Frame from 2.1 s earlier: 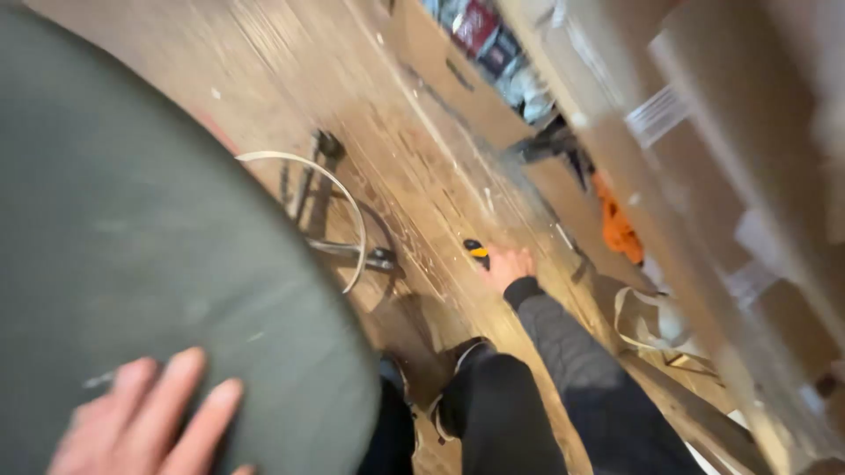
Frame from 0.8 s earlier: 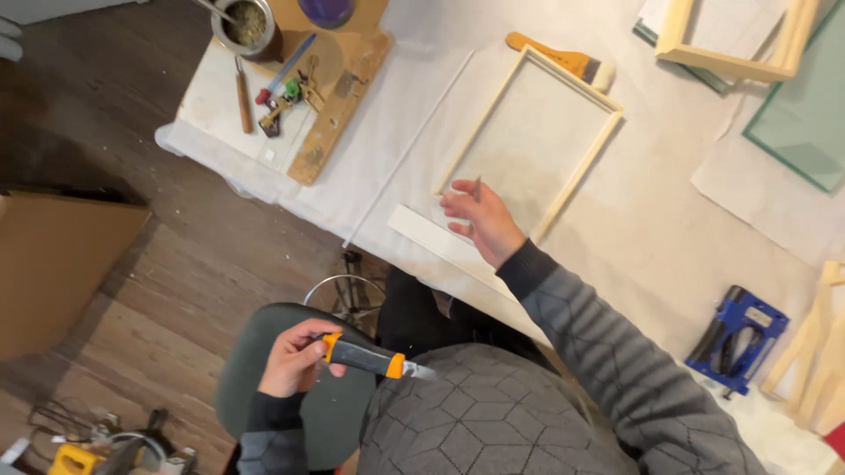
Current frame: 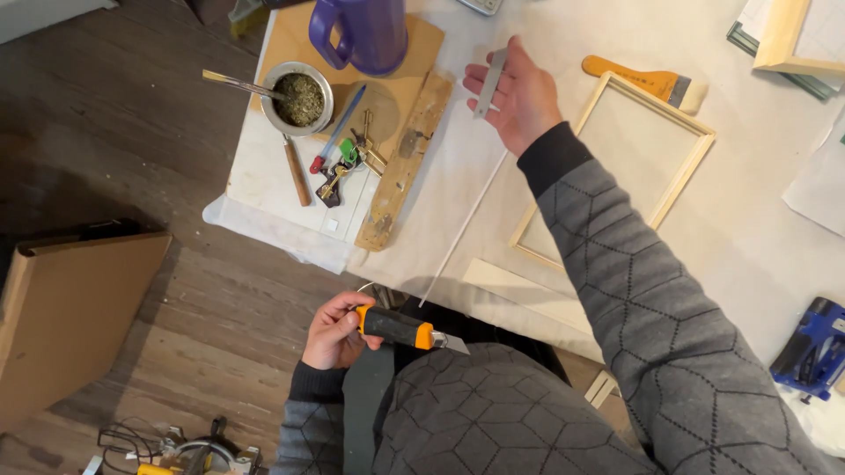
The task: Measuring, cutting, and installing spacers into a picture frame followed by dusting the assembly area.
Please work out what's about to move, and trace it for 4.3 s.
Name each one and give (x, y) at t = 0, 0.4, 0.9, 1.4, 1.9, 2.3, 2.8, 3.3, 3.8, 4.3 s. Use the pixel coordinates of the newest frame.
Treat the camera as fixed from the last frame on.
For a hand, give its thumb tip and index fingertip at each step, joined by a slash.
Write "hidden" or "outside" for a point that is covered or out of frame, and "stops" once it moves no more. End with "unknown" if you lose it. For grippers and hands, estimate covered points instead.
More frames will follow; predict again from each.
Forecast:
yellow and black utility knife: (400, 329) (458, 261) (694, 373) (605, 356) (587, 326) (566, 320) (561, 315) (560, 315) (560, 312) (573, 320)
small metal ruler: (490, 83) (446, 69) stops
thin white spacer strip: hidden hidden (553, 262) (541, 240) (529, 236) stops
left hand: (352, 314)/(368, 301) (418, 261)/(433, 252) (550, 271)/(552, 264) (578, 268)/(593, 260) (576, 268)/(590, 261) stops
right hand: (517, 40)/(485, 60) (504, 247)/(495, 196) (697, 366)/(680, 363) (595, 354)/(598, 350) (578, 324)/(593, 315) (556, 317)/(575, 310) (550, 314)/(570, 306) (549, 314)/(570, 307) (549, 312)/(567, 309) (563, 316)/(583, 312)

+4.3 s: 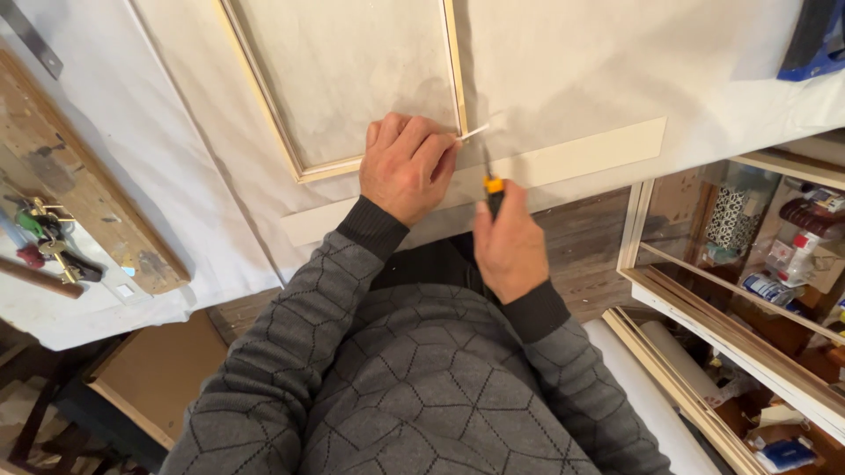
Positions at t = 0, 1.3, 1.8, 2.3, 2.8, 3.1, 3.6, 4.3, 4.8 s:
yellow and black utility knife: (496, 202) (572, 121) (577, 215) (538, 277) (513, 275) (531, 303) (564, 299) hidden hidden
thin white spacer strip: (354, 160) (363, 180) (434, 257) (470, 236) (479, 248) (470, 264) (469, 270) (212, 247) (277, 250)
left hand: (455, 144)/(450, 143) (459, 175)/(451, 165) (450, 206)/(468, 186) (469, 246)/(476, 235) (478, 257)/(483, 249) (476, 275)/(487, 245) (489, 279)/(491, 256) (140, 215)/(122, 211) (213, 231)/(209, 240)
right hand: (481, 205)/(505, 183) (556, 121)/(577, 86) (580, 210)/(572, 186) (507, 273)/(526, 275) (505, 289)/(526, 295) (516, 307)/(521, 300) (502, 283)/(496, 256) (606, 299)/(612, 312) (649, 183)/(668, 173)

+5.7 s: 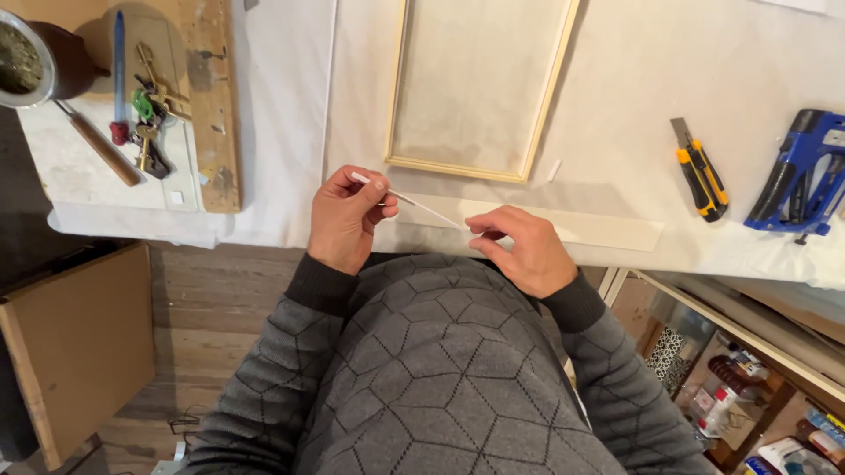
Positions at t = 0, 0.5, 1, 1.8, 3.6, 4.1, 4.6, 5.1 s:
light wooden picture frame with glass: (481, 74) (481, 74) (481, 74) (481, 74) (489, 54) (466, 84) (472, 65) (476, 76)
thin white spacer strip: (420, 206) (466, 168) (447, 168) (447, 171) hidden hidden hidden hidden
left hand: (378, 180)/(375, 182) (335, 155)/(328, 159) (385, 175)/(386, 165) (490, 186)/(494, 179) outside (396, 218)/(410, 202) (419, 208)/(425, 192) (407, 194)/(419, 179)
right hand: (477, 240)/(475, 224) (532, 180)/(526, 171) (510, 179)/(504, 171) (512, 194)/(511, 173) (536, 194)/(545, 173) outside outside (555, 178)/(561, 150)

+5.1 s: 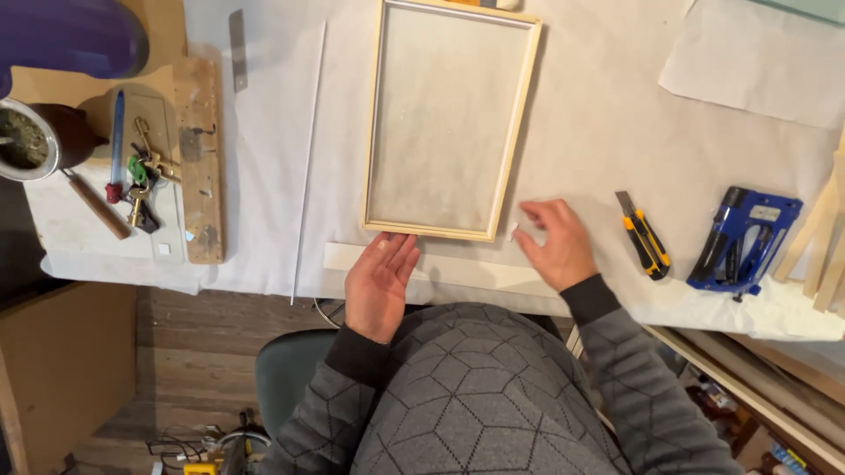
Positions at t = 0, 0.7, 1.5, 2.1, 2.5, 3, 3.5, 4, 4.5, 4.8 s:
long thin white spacer strip: (309, 158) (309, 158) (487, 214) (456, 259) (473, 216) (450, 219) (439, 215) stops
left hand: (380, 241)/(393, 224) (384, 270)/(379, 257) (381, 266)/(383, 252) (386, 261)/(391, 247) (356, 239)/(356, 232) (342, 232)/(338, 220) (354, 232)/(350, 211) (371, 226)/(374, 213) (371, 224)/(375, 206) (373, 223)/(373, 201)
right hand: (520, 229)/(525, 204) (436, 245)/(441, 221) (427, 227)/(418, 223) (548, 254)/(536, 251) (584, 236)/(574, 236) (558, 218)/(550, 221) (543, 208)/(533, 211) (538, 208)/(531, 213) (544, 211)/(534, 215) (547, 203)/(538, 209)

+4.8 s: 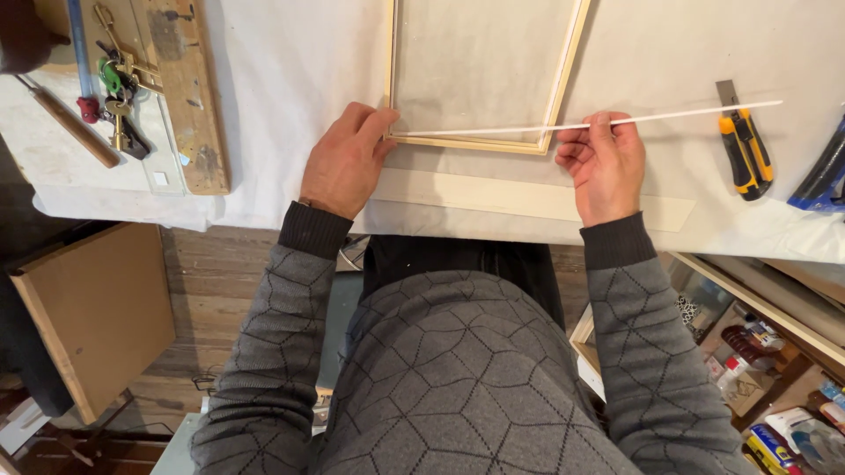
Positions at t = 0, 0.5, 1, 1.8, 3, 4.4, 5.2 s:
yellow and black utility knife: (745, 145) (745, 145) (745, 145) (745, 145) (529, 224) (523, 221) (618, 165)
long thin white spacer strip: (475, 132) (477, 141) (481, 139) (534, 154) (536, 157) (529, 158) (442, 139)
left hand: (392, 143)/(391, 114) (393, 143)/(386, 127) (405, 145)/(401, 120) (532, 160)/(536, 155) (538, 164)/(532, 157) (534, 163)/(527, 159) (521, 159)/(530, 149)
right hand: (603, 113)/(590, 122) (601, 111)/(589, 121) (600, 126)/(587, 133) (727, 183)/(744, 175) (513, 222)/(536, 215) (509, 223)/(534, 220) (608, 168)/(618, 154)

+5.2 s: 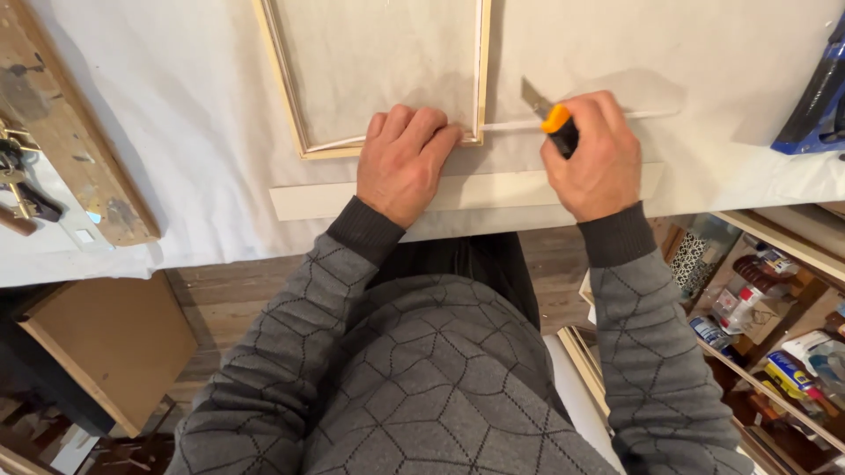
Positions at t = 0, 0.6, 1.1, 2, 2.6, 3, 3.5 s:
yellow and black utility knife: (562, 132) (628, 142) (479, 223) (429, 240) (480, 274) (530, 266) hidden
long thin white spacer strip: (359, 140) (350, 134) (394, 199) (395, 228) (406, 223) (308, 200) (131, 151)
left hand: (451, 146)/(457, 135) (348, 143)/(341, 135) (395, 206)/(395, 195) (395, 230)/(395, 219) (415, 243)/(411, 204) (280, 178)/(271, 172) outside
right hand: (553, 138)/(559, 120) (607, 129)/(645, 79) (454, 210)/(460, 191) (411, 240)/(439, 248) (429, 233)/(427, 214) (512, 207)/(512, 211) (686, 354)/(697, 374)

